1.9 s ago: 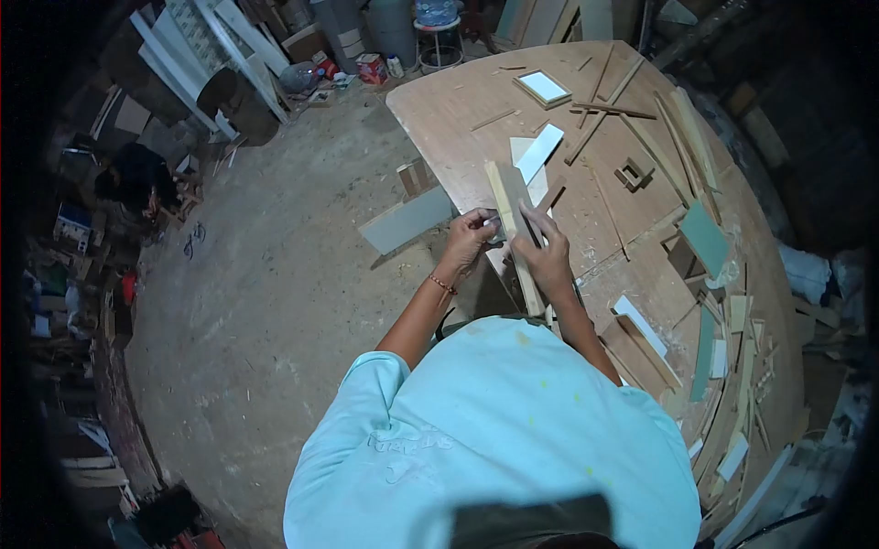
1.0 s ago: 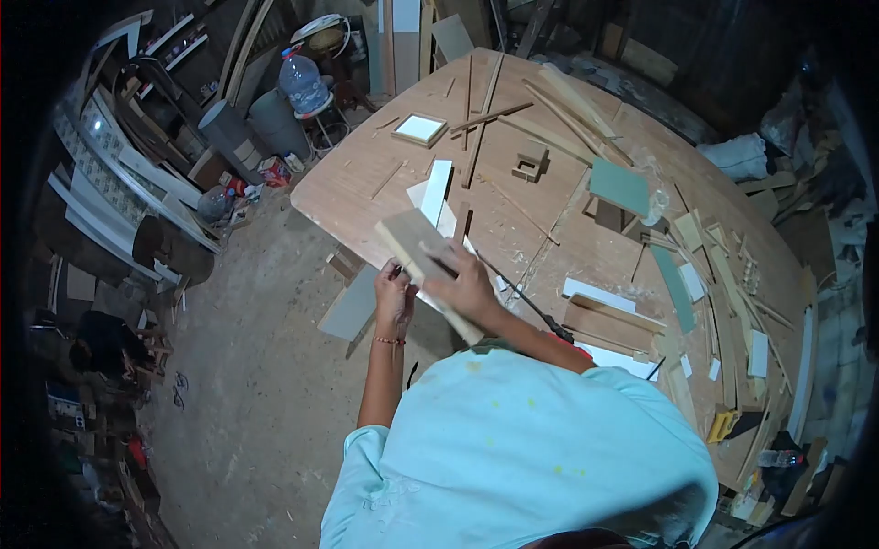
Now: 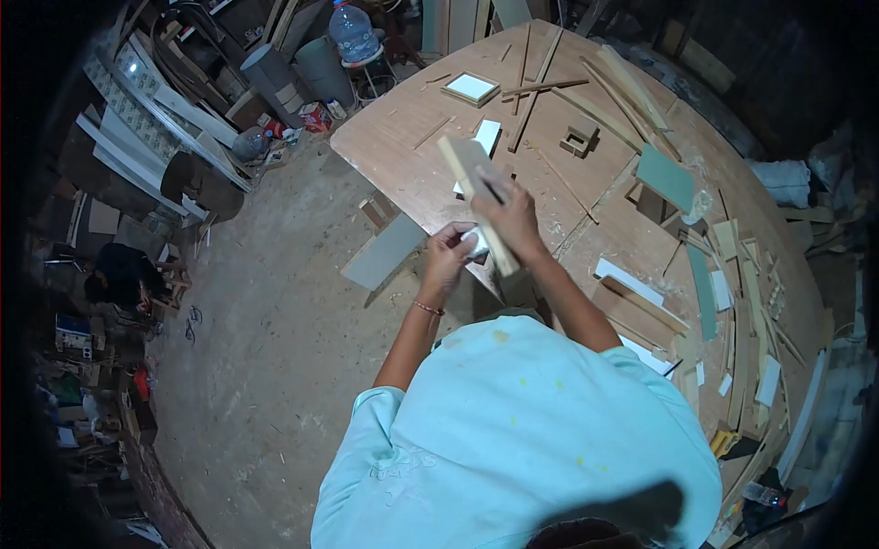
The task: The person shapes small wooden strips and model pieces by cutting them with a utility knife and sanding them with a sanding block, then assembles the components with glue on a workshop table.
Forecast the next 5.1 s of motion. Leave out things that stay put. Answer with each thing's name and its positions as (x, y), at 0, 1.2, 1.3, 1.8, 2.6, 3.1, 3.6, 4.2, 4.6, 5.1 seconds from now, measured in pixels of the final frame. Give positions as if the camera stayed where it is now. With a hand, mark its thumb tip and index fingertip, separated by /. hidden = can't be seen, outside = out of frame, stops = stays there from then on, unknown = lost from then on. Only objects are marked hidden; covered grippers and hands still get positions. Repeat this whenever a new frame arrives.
wooden sanding block: (478, 196) (484, 192) (477, 213) (466, 224) (469, 217) (463, 215) (474, 242) (487, 203) stops
small white square model piece: (472, 242) (484, 241) (464, 232) (450, 233) (459, 234) (454, 239) (435, 218) (464, 220) (478, 232) (470, 218)
left hand: (470, 232)/(472, 226) (478, 236)/(483, 228) (462, 228)/(466, 219) (458, 226)/(460, 217) (456, 227)/(461, 218) (456, 236)/(459, 226) (428, 216)/(431, 207) (456, 215)/(461, 205) (474, 228)/(474, 216) (463, 219)/(462, 206)
right hand: (472, 206)/(481, 176) (482, 198)/(489, 174) (474, 221)/(482, 190) (464, 234)/(474, 198) (467, 222)/(474, 190) (463, 221)/(471, 189) (472, 247)/(477, 215) (485, 209)/(494, 181) (483, 196)/(487, 178) (481, 196)/(482, 183)

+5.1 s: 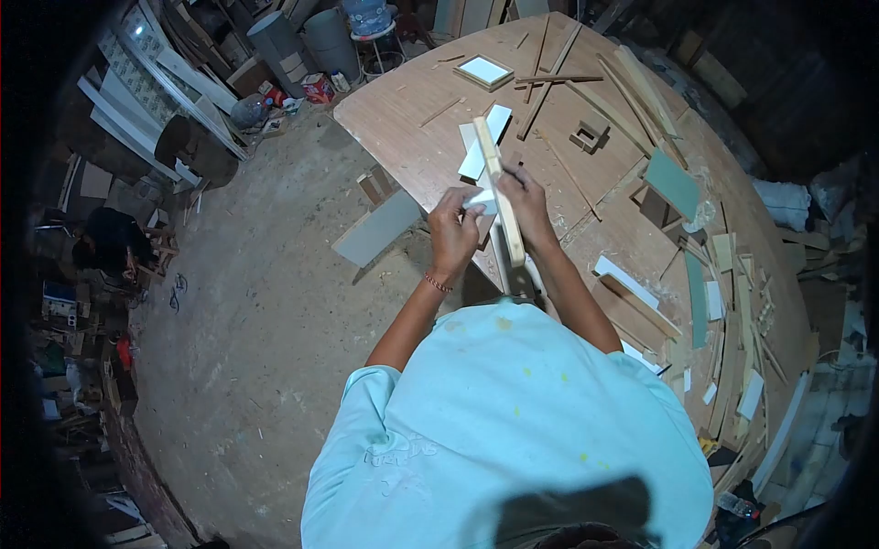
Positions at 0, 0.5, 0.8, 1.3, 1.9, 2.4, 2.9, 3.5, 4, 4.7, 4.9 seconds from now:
wooden sanding block: (499, 187) (494, 203) (507, 185) (497, 199) (493, 204) (505, 193) (501, 186) (486, 210) (487, 215) (509, 176) (514, 175)
small white square model piece: (481, 202) (472, 192) (492, 213) (478, 204) (476, 209) (490, 219) (488, 221) (467, 210) (469, 213) (494, 229) (490, 228)
left hand: (473, 202)/(474, 189) (472, 197)/(472, 184) (485, 216)/(489, 201) (473, 210)/(474, 196) (470, 217)/(473, 206) (484, 221)/(484, 208) (484, 222)/(484, 212) (469, 212)/(469, 201) (470, 217)/(470, 206) (492, 230)/(496, 219) (488, 223)/(496, 215)
right hand: (495, 181)/(496, 168) (495, 191)/(495, 180) (504, 178)/(502, 169) (497, 188)/(493, 180) (493, 191)/(493, 180) (501, 178)/(498, 171) (499, 177)/(500, 169) (485, 198)/(489, 186) (485, 201)/(487, 191) (506, 166)/(504, 168) (510, 162)/(506, 158)

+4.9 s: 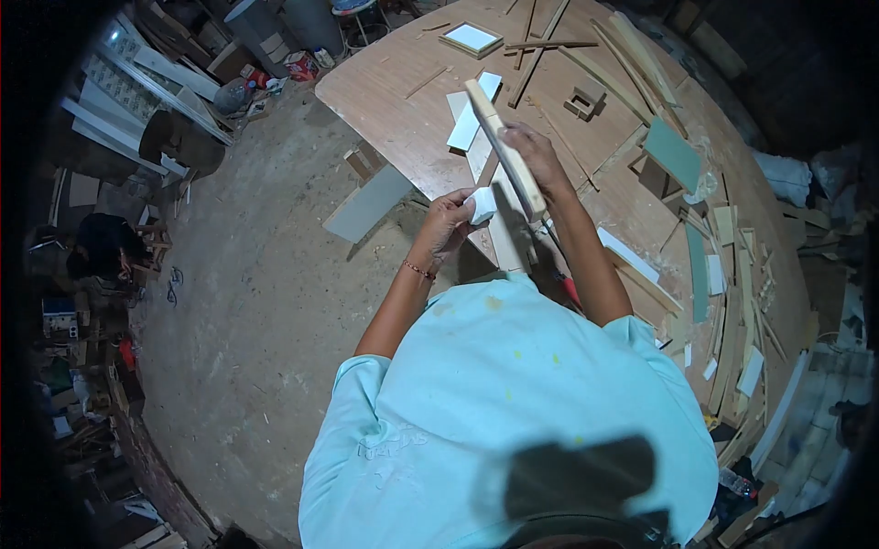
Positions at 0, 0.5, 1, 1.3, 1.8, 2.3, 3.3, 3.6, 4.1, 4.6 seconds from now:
wooden sanding block: (504, 147) (469, 201) (487, 167) (489, 214) (486, 205) (482, 225) (532, 221) (541, 222) stops
small white square model piece: (481, 205) (434, 183) (485, 217) (471, 221) (473, 235) (464, 224) (499, 239) (502, 238) (553, 259) (623, 292)
small white square model piece: hidden hidden hidden hidden hidden hidden hidden hidden (557, 264) (626, 295)
left hand: (478, 200)/(487, 190) (435, 175)/(441, 168) (481, 211)/(487, 202) (474, 214)/(480, 209) (474, 225)/(482, 222) (468, 220)/(477, 214) (498, 234)/(503, 231) (500, 228)/(505, 234) (547, 265)/(550, 262) (620, 303)/(619, 275)
right hand: (500, 134)/(495, 129) (469, 202)/(473, 169) (484, 171)/(493, 152) (485, 211)/(498, 193) (480, 210)/(494, 193) (480, 221)/(493, 202) (532, 205)/(551, 196) (517, 230)/(527, 217) (551, 270)/(558, 262) (619, 307)/(628, 288)

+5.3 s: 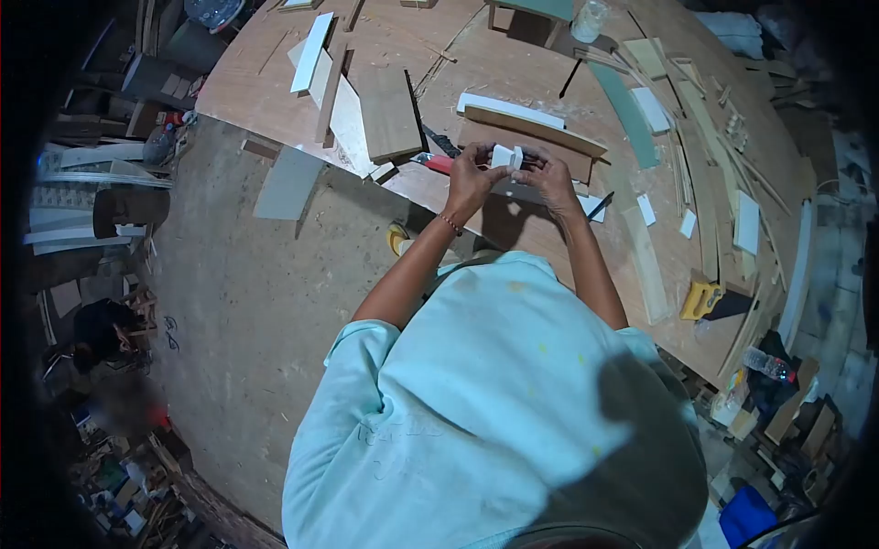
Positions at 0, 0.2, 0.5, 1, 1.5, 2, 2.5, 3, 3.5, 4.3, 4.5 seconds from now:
small white square model piece: (501, 156) (497, 160) (479, 135) (462, 111) (463, 105) (466, 102) (471, 102) (519, 109) stops
small white square model piece: (516, 159) (514, 158) (510, 149) (510, 143) (496, 138) (500, 138) (502, 137) (577, 159) (590, 162) (592, 159) (596, 157)
left hand: (505, 166)/(494, 150) (500, 161)/(492, 150) (482, 147)/(468, 144) (469, 132)/(455, 135) (469, 132)/(456, 131) (469, 131)/(455, 129) (468, 133)/(454, 127) (541, 162)/(546, 152) (581, 176)/(588, 162) (571, 171)/(575, 158) (551, 155)/(551, 145)
right hand: (513, 176)/(517, 150) (510, 170)/(514, 144) (507, 161)/(513, 138) (503, 155)/(513, 134) (493, 148)/(502, 126) (496, 149)/(506, 125) (498, 147)/(509, 125) (571, 167)/(588, 150) (585, 173)/(599, 160) (586, 169)/(608, 160) (587, 160)/(610, 150)

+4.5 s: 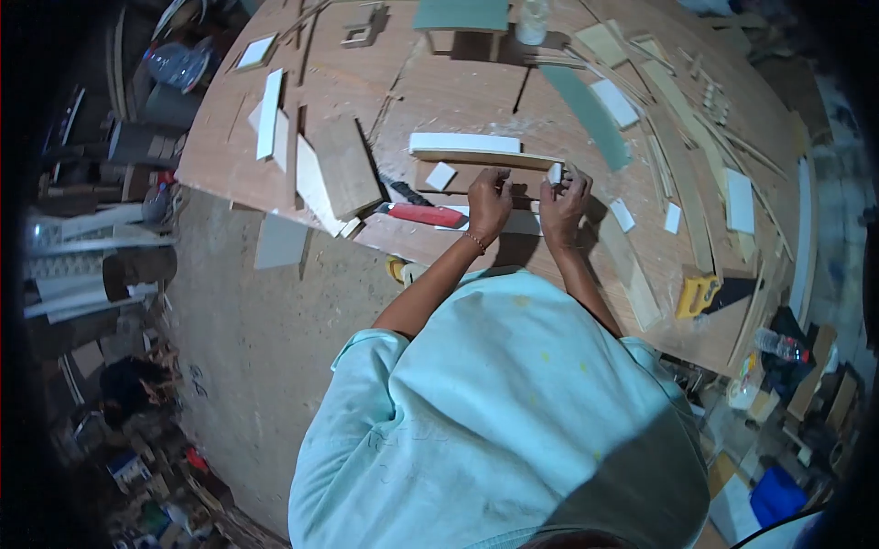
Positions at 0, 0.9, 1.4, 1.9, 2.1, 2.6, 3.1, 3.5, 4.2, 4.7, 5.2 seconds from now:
small white square model piece: (441, 176) (417, 181) (411, 176) (405, 181) (404, 177) (401, 172) (401, 163) stops
left hand: (505, 183)/(504, 172) (415, 197)/(419, 174) (432, 188)/(421, 168) (423, 186)/(418, 177) (419, 182)/(413, 181) (418, 180)/(409, 182) (417, 173)/(408, 173) stops
right hand: (543, 182)/(566, 166) (440, 197)/(441, 175) (432, 178)/(438, 174) (438, 185)/(432, 175) (432, 185)/(429, 176) (430, 181)/(428, 168) (429, 173)/(427, 166) (428, 166)/(426, 155) (438, 155)/(433, 151) (438, 156)/(431, 150) (427, 155)/(428, 150)

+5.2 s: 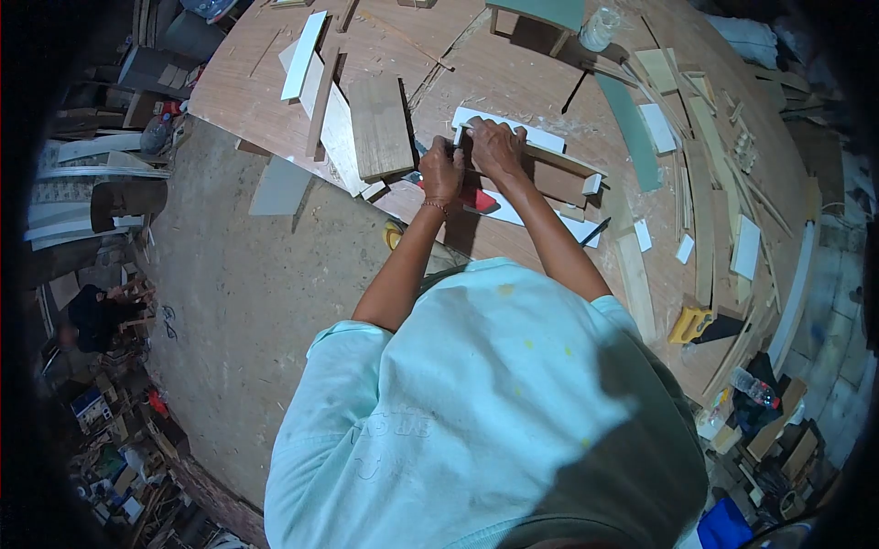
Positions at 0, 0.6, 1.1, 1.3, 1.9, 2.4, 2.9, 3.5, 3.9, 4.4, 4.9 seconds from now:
left hand: (459, 150)/(448, 148) (460, 150)/(448, 147) (461, 150)/(448, 148) (460, 149)/(449, 146) (461, 149)/(449, 147) (459, 150)/(448, 147) (451, 152)/(450, 142) (462, 148)/(452, 148) (462, 148)/(455, 147) (456, 137)/(451, 147) (441, 138)/(450, 142)
right hand: (473, 133)/(475, 128) (479, 137)/(475, 127) (481, 139)/(473, 126) (481, 139)/(473, 126) (480, 132)/(477, 119) (471, 156)/(472, 147) (458, 154)/(470, 150) (468, 148)/(470, 149) (468, 148)/(470, 149) (469, 147)/(470, 147) (459, 154)/(464, 143)

